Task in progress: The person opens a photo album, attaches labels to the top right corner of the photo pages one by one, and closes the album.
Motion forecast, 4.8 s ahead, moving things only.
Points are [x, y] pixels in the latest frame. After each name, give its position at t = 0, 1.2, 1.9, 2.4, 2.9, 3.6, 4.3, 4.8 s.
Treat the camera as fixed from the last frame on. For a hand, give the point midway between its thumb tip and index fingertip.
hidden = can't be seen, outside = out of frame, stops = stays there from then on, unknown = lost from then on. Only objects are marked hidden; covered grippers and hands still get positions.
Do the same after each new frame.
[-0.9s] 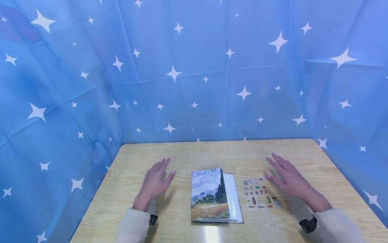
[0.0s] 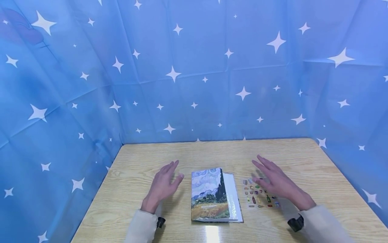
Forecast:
photo album with painted cover: [213, 196] [213, 196] [213, 196] [213, 196] [213, 196] [213, 196] [221, 194] [220, 193]
left hand: [185, 169] [199, 172] [206, 175] [212, 177] [221, 180] [230, 181] unknown
right hand: [258, 171] [243, 176] [235, 184] [232, 189] stops

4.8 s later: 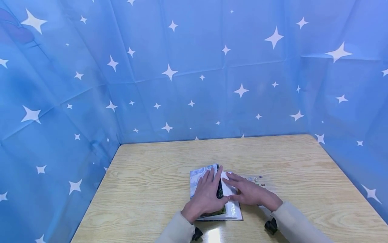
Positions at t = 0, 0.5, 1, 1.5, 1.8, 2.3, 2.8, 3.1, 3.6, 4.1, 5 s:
photo album with painted cover: [219, 193] [216, 193] [214, 192] [212, 193] [211, 192] [212, 194] [210, 194] [210, 194] [209, 194] [207, 194] [205, 194]
left hand: [231, 181] [226, 179] [223, 178] [219, 176] [216, 175] [211, 173] [204, 172] [201, 172] [196, 171] [188, 170] [179, 171]

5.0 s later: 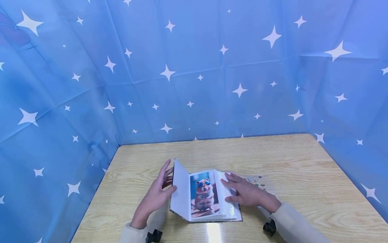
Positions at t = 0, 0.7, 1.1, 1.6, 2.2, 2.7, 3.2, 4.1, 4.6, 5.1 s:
left hand: [177, 173] [172, 174] [168, 175] [166, 176] [163, 177] [161, 180] [161, 182] [160, 184] [162, 185] [168, 184]

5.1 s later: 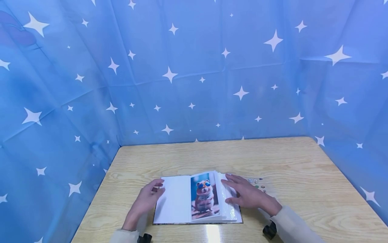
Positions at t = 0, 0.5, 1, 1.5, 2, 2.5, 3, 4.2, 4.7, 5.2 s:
clear sticker sheet: [259, 186] [259, 186] [259, 186] [259, 186] [259, 186] [259, 186] [259, 186] [254, 195] stops
left hand: [169, 185] [184, 185] [202, 185] [220, 191] [241, 204] [256, 214] [260, 218] unknown
right hand: [229, 190] [236, 185] [247, 180] [254, 177] [259, 176] [262, 180] [263, 181] [262, 182] [262, 178] [262, 177]

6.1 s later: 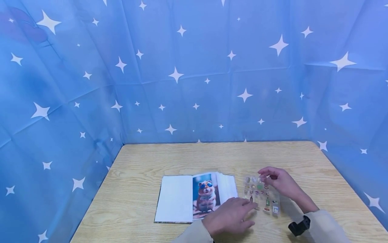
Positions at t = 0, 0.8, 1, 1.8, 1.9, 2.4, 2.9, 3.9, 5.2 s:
clear sticker sheet: [261, 194] [258, 191] [256, 191] [252, 194] [250, 194] [248, 196] [247, 198] [248, 205] [247, 207]
small picture sticker: [248, 180] [243, 178] [241, 178] [241, 180] [241, 180] [241, 182] [241, 183] [242, 186] [243, 187]
left hand: [262, 214] [247, 186] [244, 180] [242, 177] [242, 178] [242, 179] [242, 179] [244, 182] [244, 183]
right hand: [265, 176] [262, 175] [260, 175] [261, 177] [260, 176] [251, 179] [248, 180] [247, 184] [247, 186]

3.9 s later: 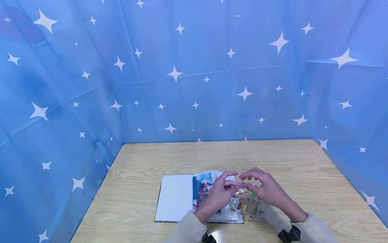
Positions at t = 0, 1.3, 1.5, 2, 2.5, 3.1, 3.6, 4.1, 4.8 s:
clear sticker sheet: [248, 204] [247, 207] [247, 207] [249, 206] [253, 204] [257, 204] [260, 204] stops
small picture sticker: [242, 185] [243, 186] [243, 186] [244, 185] [246, 181] [247, 179] [248, 178] stops
left hand: [244, 181] [244, 182] [244, 182] [243, 181] [244, 183] [249, 186] [251, 189] [252, 188] [249, 179]
right hand: [247, 183] [247, 185] [247, 185] [248, 185] [250, 183] [253, 178] [254, 176] stops

